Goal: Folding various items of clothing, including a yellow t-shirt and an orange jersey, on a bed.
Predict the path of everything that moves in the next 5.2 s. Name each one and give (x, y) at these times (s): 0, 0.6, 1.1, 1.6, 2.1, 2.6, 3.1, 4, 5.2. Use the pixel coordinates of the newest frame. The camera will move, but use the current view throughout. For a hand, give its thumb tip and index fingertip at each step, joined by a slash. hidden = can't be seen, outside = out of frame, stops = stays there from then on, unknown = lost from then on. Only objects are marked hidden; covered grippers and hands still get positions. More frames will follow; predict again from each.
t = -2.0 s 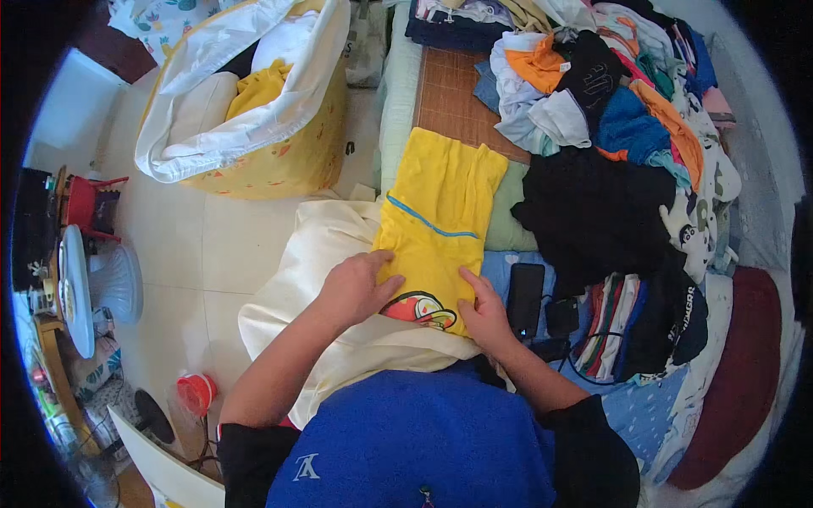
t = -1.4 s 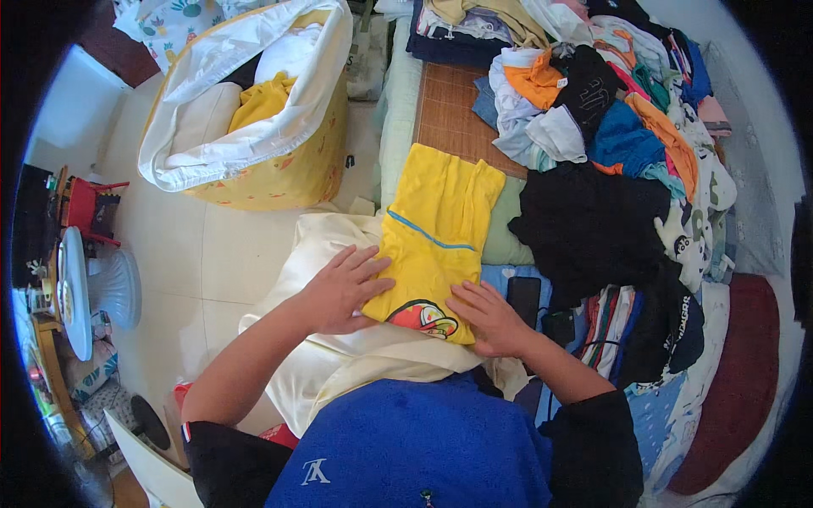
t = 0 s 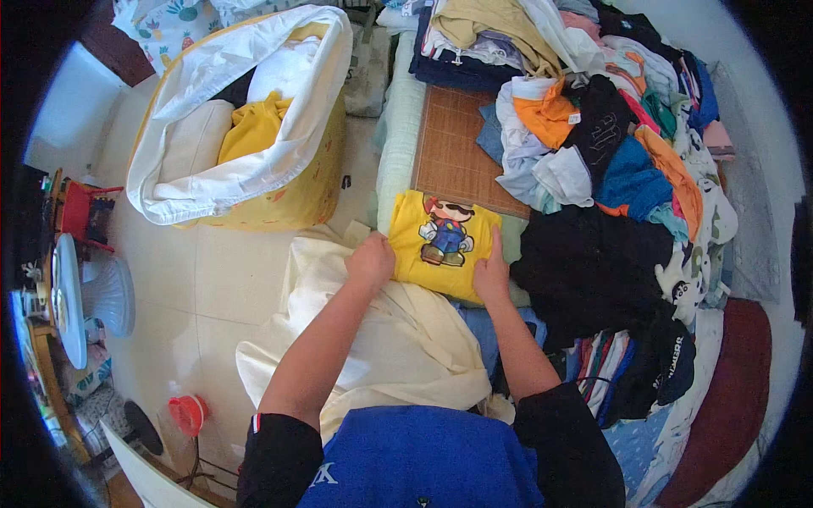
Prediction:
left hand: (386, 242)/(381, 243) (412, 193)/(401, 200) (409, 191)/(401, 201) (411, 192)/(403, 201) (409, 191)/(400, 200) (409, 192)/(401, 200) (414, 186)/(406, 197) (391, 246)/(383, 251) (383, 269)/(373, 270)
right hand: (484, 257)/(499, 229) (494, 218)/(497, 230) (490, 220)/(494, 231) (487, 219)/(489, 229) (488, 217)/(488, 227) (507, 221)/(513, 225) (502, 214)/(502, 226) (462, 260)/(480, 237) (495, 287)/(493, 265)

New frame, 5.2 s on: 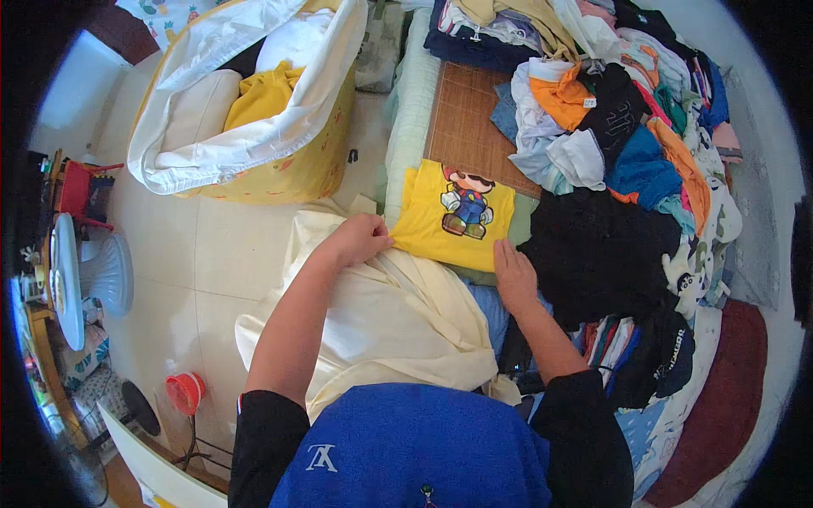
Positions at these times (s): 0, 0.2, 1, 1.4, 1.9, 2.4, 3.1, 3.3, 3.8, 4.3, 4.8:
left hand: (390, 242)/(380, 243) (395, 242)/(386, 243) (381, 238)/(376, 230) (425, 232)/(415, 217) (426, 197)/(407, 175) (445, 185)/(433, 179) (413, 186)/(404, 182) (408, 184)/(400, 182) (401, 190)/(398, 181) (460, 239)/(448, 196) (424, 226)/(398, 192)
right hand: (503, 265)/(500, 243) (498, 269)/(499, 235) (495, 252)/(488, 228) (486, 257)/(495, 226) (472, 222)/(494, 196) unknown

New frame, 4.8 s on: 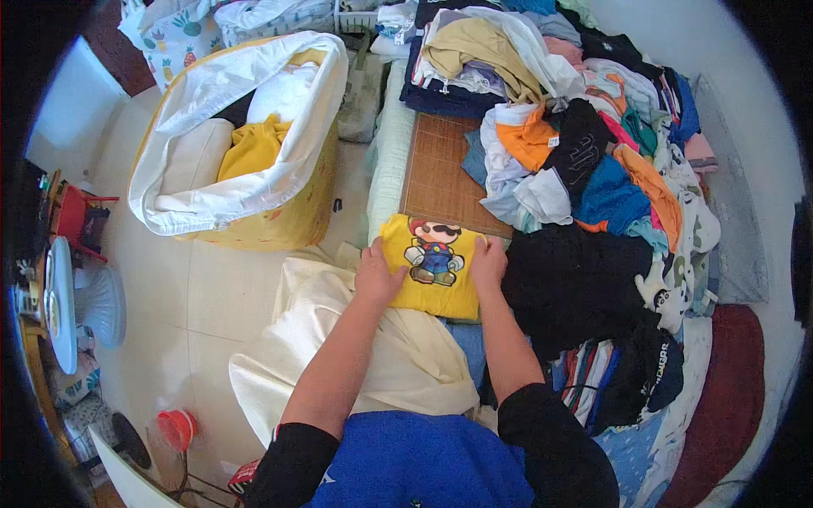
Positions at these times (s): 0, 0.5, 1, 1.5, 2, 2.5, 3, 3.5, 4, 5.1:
yellow Mario t-shirt: (431, 264) (420, 265) (442, 227) (432, 203) (425, 166) (435, 146) stops
orange jersey with white sleeves: (526, 137) (526, 137) (526, 137) (526, 137) (526, 137) (526, 137) (566, 140) (450, 287) (296, 387) (320, 421)
left hand: (404, 270)/(379, 239) (397, 270)/(372, 245) (396, 245)/(380, 216) (411, 267)/(401, 235) (426, 288)/(413, 250) unknown
right hand: (477, 238)/(485, 245) (446, 252)/(467, 249) (472, 213)/(484, 210) (465, 196)/(482, 176) (442, 168)/(465, 146) (419, 158)/(434, 141) (581, 160)/(573, 158) (552, 236)/(525, 215) (445, 308)/(439, 294) (434, 345)/(454, 352)

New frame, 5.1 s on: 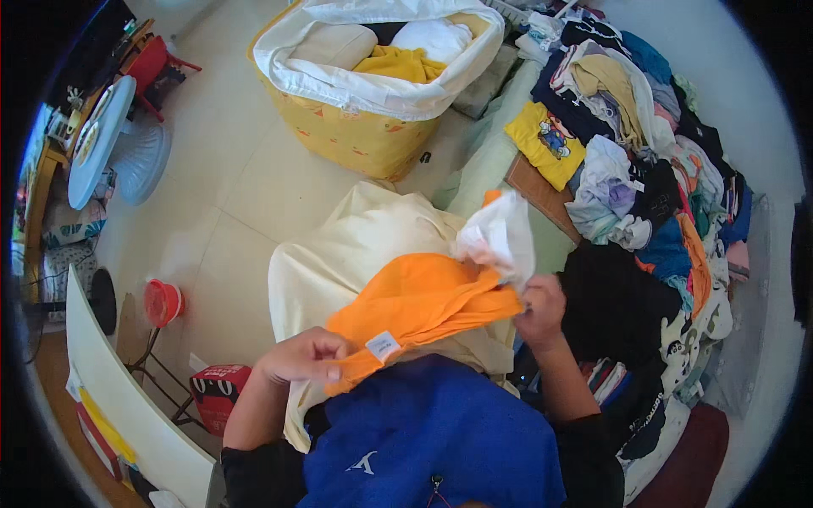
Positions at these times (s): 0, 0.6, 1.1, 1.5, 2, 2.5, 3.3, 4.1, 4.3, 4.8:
orange jersey with white sleeves: (426, 302) (446, 303) (434, 254) (441, 248) (464, 231) (437, 274) (434, 272) (451, 254) (458, 267) (465, 260)
left hand: (348, 375)/(343, 375) (375, 233)/(387, 245) (306, 237)/(309, 227) (396, 306)/(393, 275) (314, 230)/(326, 215) (399, 356)/(397, 330) (405, 338)/(411, 320) (449, 281)/(454, 254) (468, 348)/(483, 320) (491, 354)/(495, 343)
right hand: (520, 287)/(540, 296) (545, 294)/(557, 291) (565, 261)/(562, 249) (503, 293)/(497, 274) (599, 223)/(588, 206) (522, 312)/(529, 293) (441, 358)/(447, 346) (475, 334)/(476, 324) (439, 340)/(437, 321) (479, 291)/(472, 273)

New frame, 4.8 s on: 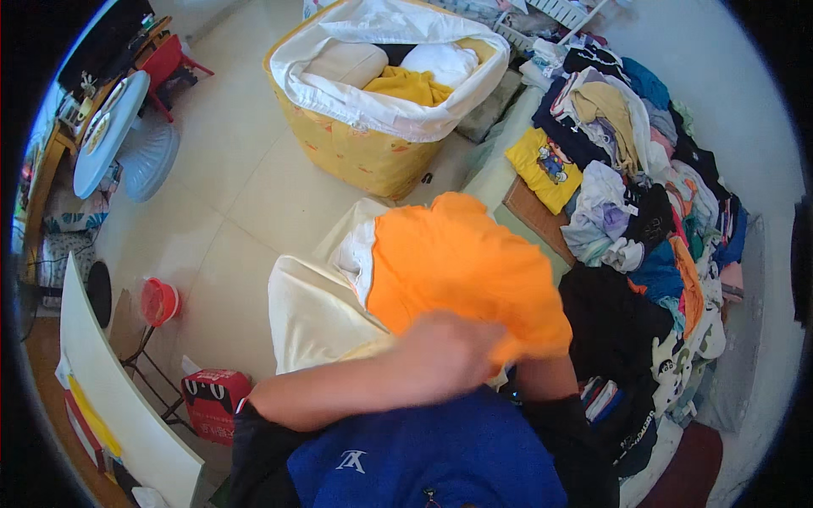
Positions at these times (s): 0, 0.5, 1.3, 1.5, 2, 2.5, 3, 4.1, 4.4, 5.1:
orange jersey with white sleeves: (464, 273) (449, 254) (488, 255) (483, 240) (493, 267) (481, 270) (560, 227) (543, 244) (541, 263) (473, 296)
left hand: (485, 363)/(489, 353) (520, 323)/(521, 304) (550, 395)/(569, 378) (573, 405)/(580, 397) (573, 378)/(586, 374) (377, 183)/(388, 182) (540, 317)/(556, 267) (530, 283)/(525, 251) (520, 256)/(497, 218) (505, 260)/(510, 241)
right hand: (475, 306)/(468, 288) (447, 286)/(435, 265) (387, 248)/(377, 231) (405, 247)/(396, 230) (477, 287)/(468, 270) (586, 323)/(580, 305) (609, 284)/(645, 209) (587, 331)/(615, 267) (554, 335)/(592, 276) (480, 418)/(461, 379)

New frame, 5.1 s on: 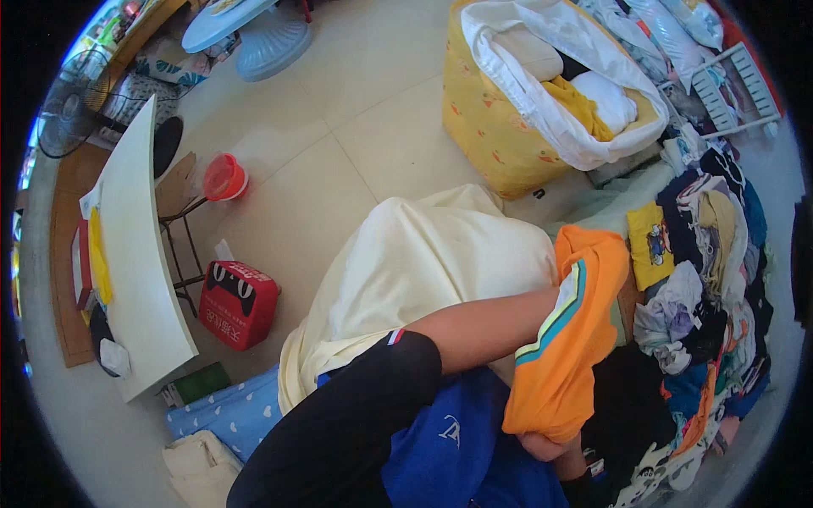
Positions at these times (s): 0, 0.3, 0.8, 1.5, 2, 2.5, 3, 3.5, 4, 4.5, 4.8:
orange jersey with white sleeves: (568, 330) (600, 332) (602, 301) (651, 312) (689, 344) (572, 307) (519, 296) (518, 300) (514, 301) stops
left hand: (603, 311)/(611, 297) (575, 328)/(591, 318) (408, 79)/(428, 92) (552, 96)/(554, 89) (646, 328)/(659, 323) (533, 282)/(546, 282) (367, 184)/(359, 154) (406, 335)/(421, 321) (399, 316)/(404, 307) (378, 274)/(380, 263) (381, 275)/(386, 264)
right hand: (519, 442)/(529, 401) (574, 403)/(601, 364) (602, 365)/(624, 332) (704, 358)/(688, 324) (601, 440)/(593, 383) (527, 395)/(536, 361) (503, 412)/(516, 385) (514, 422)/(523, 403) (519, 402)/(535, 383) (527, 403)/(535, 392) (515, 405)/(523, 389)

